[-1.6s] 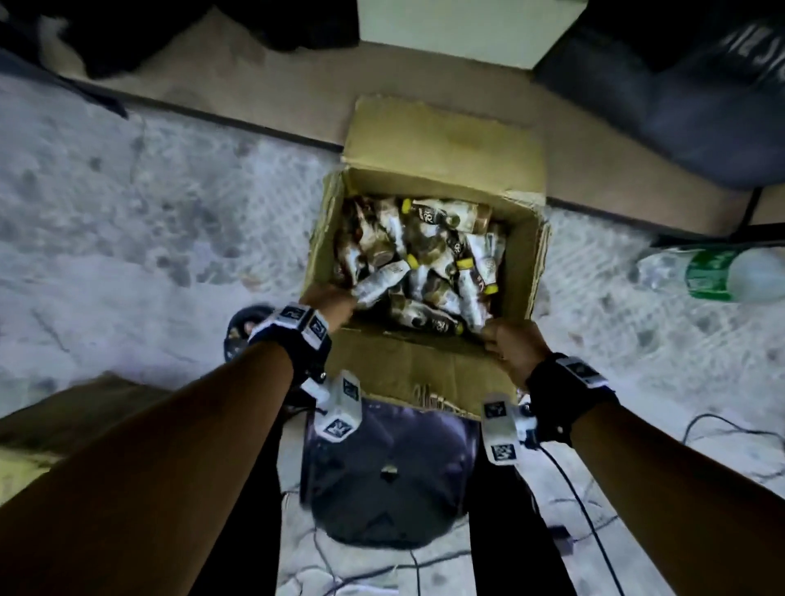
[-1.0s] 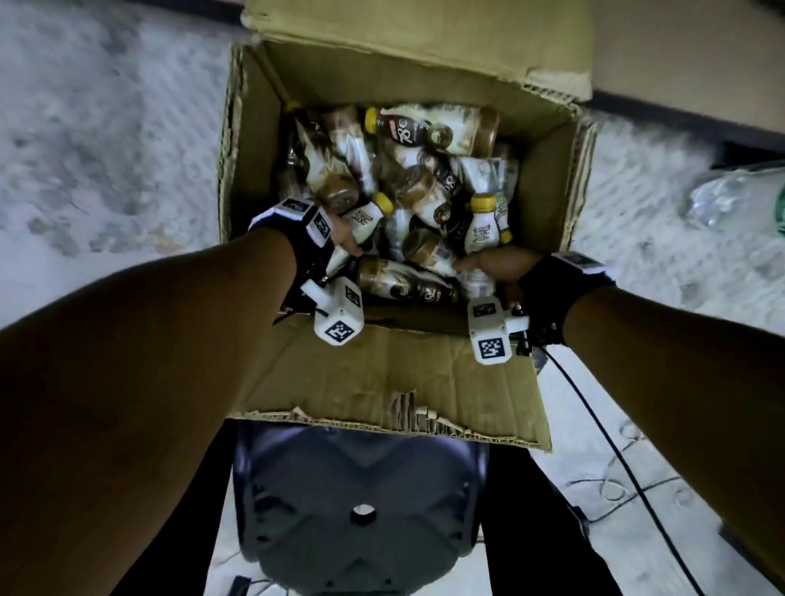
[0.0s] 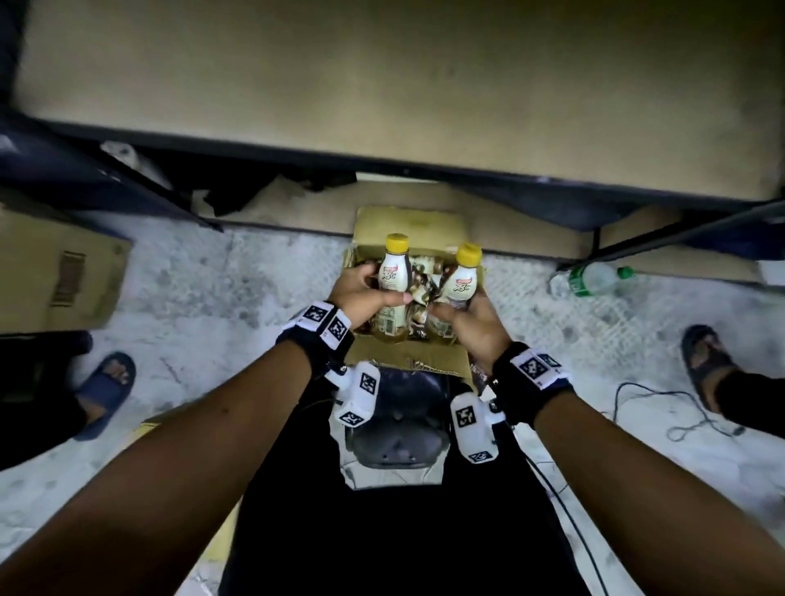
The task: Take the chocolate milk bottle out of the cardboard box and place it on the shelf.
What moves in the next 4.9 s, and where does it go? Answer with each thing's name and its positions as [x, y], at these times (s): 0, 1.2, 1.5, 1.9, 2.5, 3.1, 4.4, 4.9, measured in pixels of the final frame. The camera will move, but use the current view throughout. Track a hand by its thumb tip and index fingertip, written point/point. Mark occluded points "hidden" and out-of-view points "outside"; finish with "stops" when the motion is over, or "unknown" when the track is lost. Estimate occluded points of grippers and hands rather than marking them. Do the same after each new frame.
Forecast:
yellow-capped chocolate milk bottle: [454, 292] hidden hidden outside outside outside stops

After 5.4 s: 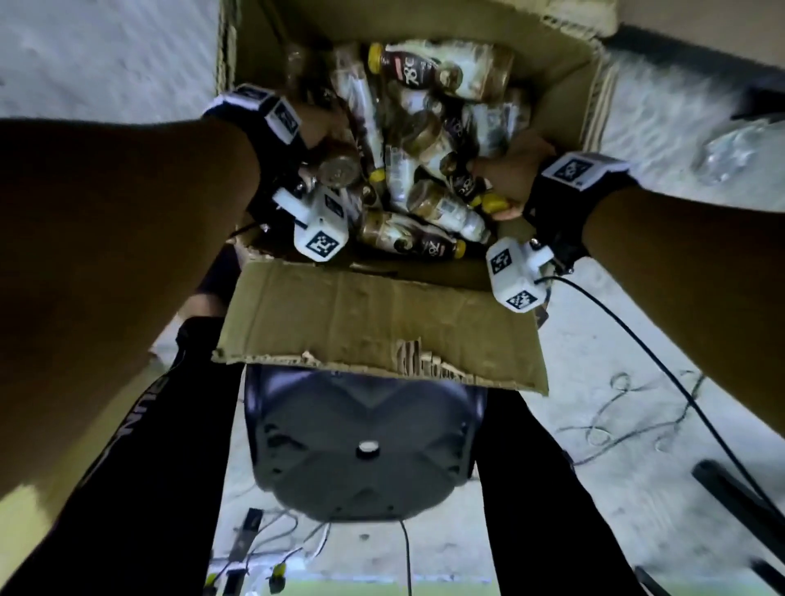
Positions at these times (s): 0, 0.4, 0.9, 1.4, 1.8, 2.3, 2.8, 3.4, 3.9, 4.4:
yellow-capped chocolate milk bottle: [336, 160] [347, 280] hidden hidden hidden hidden hidden hidden hidden hidden
yellow-capped chocolate milk bottle: [493, 147] [503, 276] hidden hidden hidden hidden hidden hidden hidden hidden
left hand: [343, 119]/[314, 113] [377, 260]/[358, 271] unknown
right hand: [465, 162]/[483, 164] [491, 276]/[506, 281] unknown

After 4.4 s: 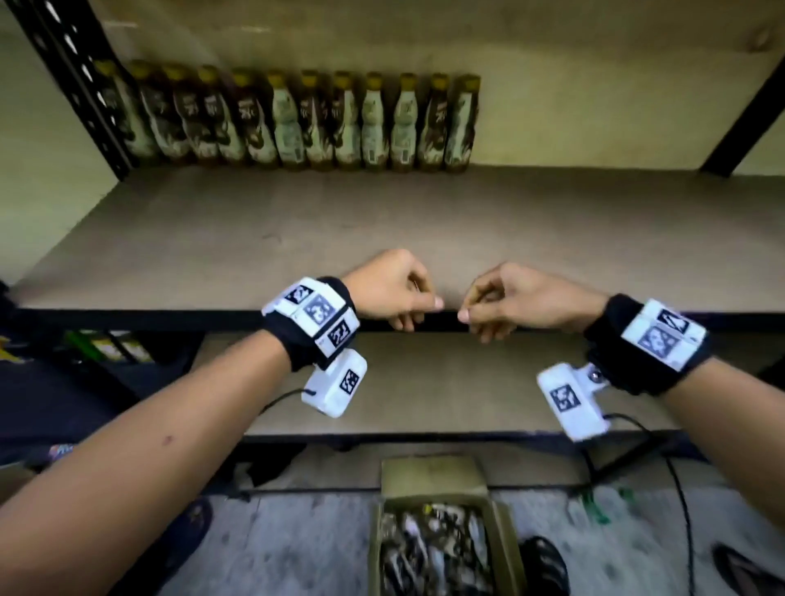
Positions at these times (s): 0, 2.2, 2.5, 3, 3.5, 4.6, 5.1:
yellow-capped chocolate milk bottle: hidden [436, 554] [461, 535] [523, 454] [600, 263] [527, 147] [506, 116]
yellow-capped chocolate milk bottle: hidden [478, 562] [513, 551] [563, 471] [630, 271] [558, 155] [525, 123]
left hand: [439, 303]/[426, 307] [441, 549]/[437, 568] [475, 541]/[456, 546] [546, 471]/[518, 440] [613, 249]/[589, 219] [543, 133]/[518, 113] [521, 113]/[496, 77]
right hand: [460, 317]/[465, 321] [486, 553]/[485, 556] [504, 536]/[520, 534] [554, 481]/[565, 453] [616, 275]/[640, 240] [555, 152]/[565, 119] [521, 125]/[524, 95]

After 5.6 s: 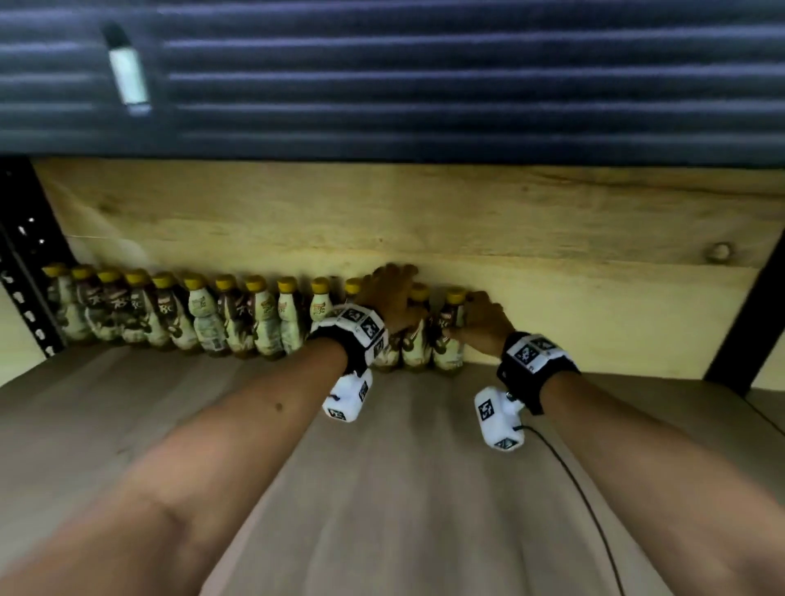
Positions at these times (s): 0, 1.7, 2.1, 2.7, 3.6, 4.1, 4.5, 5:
yellow-capped chocolate milk bottle: hidden outside outside outside outside outside [334, 551] [371, 504]
yellow-capped chocolate milk bottle: hidden outside outside outside outside outside [404, 563] [425, 541]
left hand: [428, 312]/[413, 270] outside unknown
right hand: [440, 330]/[467, 296] outside unknown

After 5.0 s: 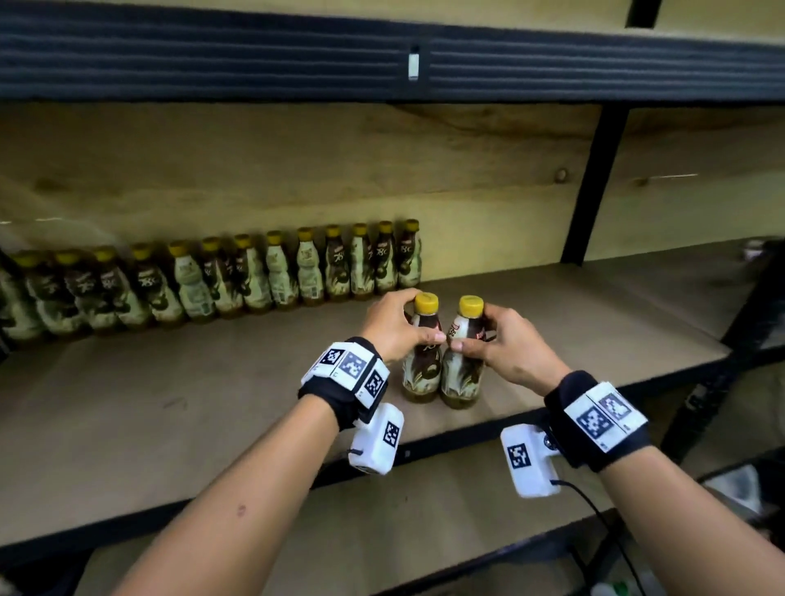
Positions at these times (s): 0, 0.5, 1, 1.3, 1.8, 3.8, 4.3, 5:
yellow-capped chocolate milk bottle: [423, 348] [451, 287] [431, 255] [431, 257] [427, 242] stops
yellow-capped chocolate milk bottle: [464, 351] [480, 289] [457, 252] [456, 249] [465, 254] stops
left hand: [446, 336]/[429, 301] [464, 277]/[450, 250] [443, 247]/[425, 227] [442, 247]/[424, 228] [426, 231]/[409, 216] outside unknown
right hand: [449, 344]/[457, 324] [470, 285]/[476, 272] [451, 248]/[452, 233] [449, 243]/[452, 232] [455, 268]/[461, 264] unknown

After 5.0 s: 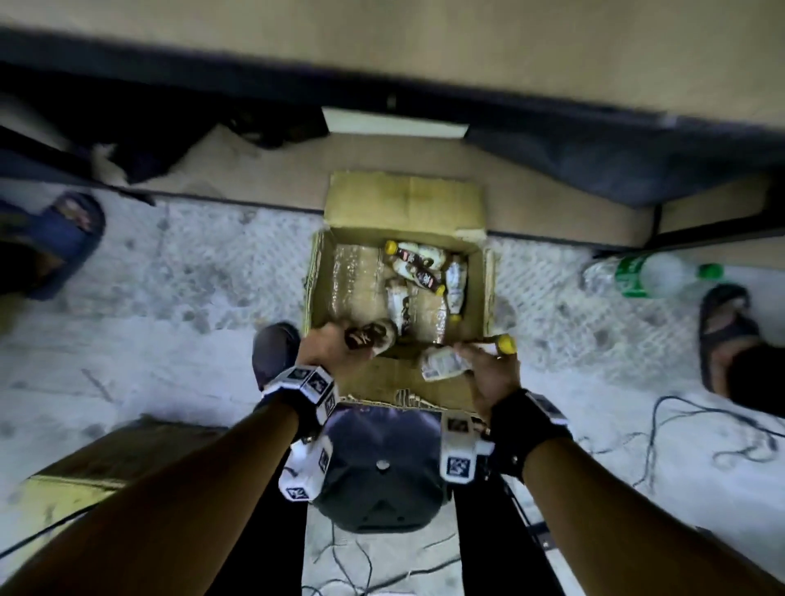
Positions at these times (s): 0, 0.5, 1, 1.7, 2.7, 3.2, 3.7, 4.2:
yellow-capped chocolate milk bottle: [369, 337] [433, 431] hidden hidden hidden hidden hidden hidden
yellow-capped chocolate milk bottle: [464, 358] [622, 475] hidden hidden hidden hidden hidden hidden
left hand: [373, 345]/[354, 328] [448, 497]/[411, 409] unknown
right hand: [452, 348]/[460, 345] [616, 474]/[690, 454] unknown

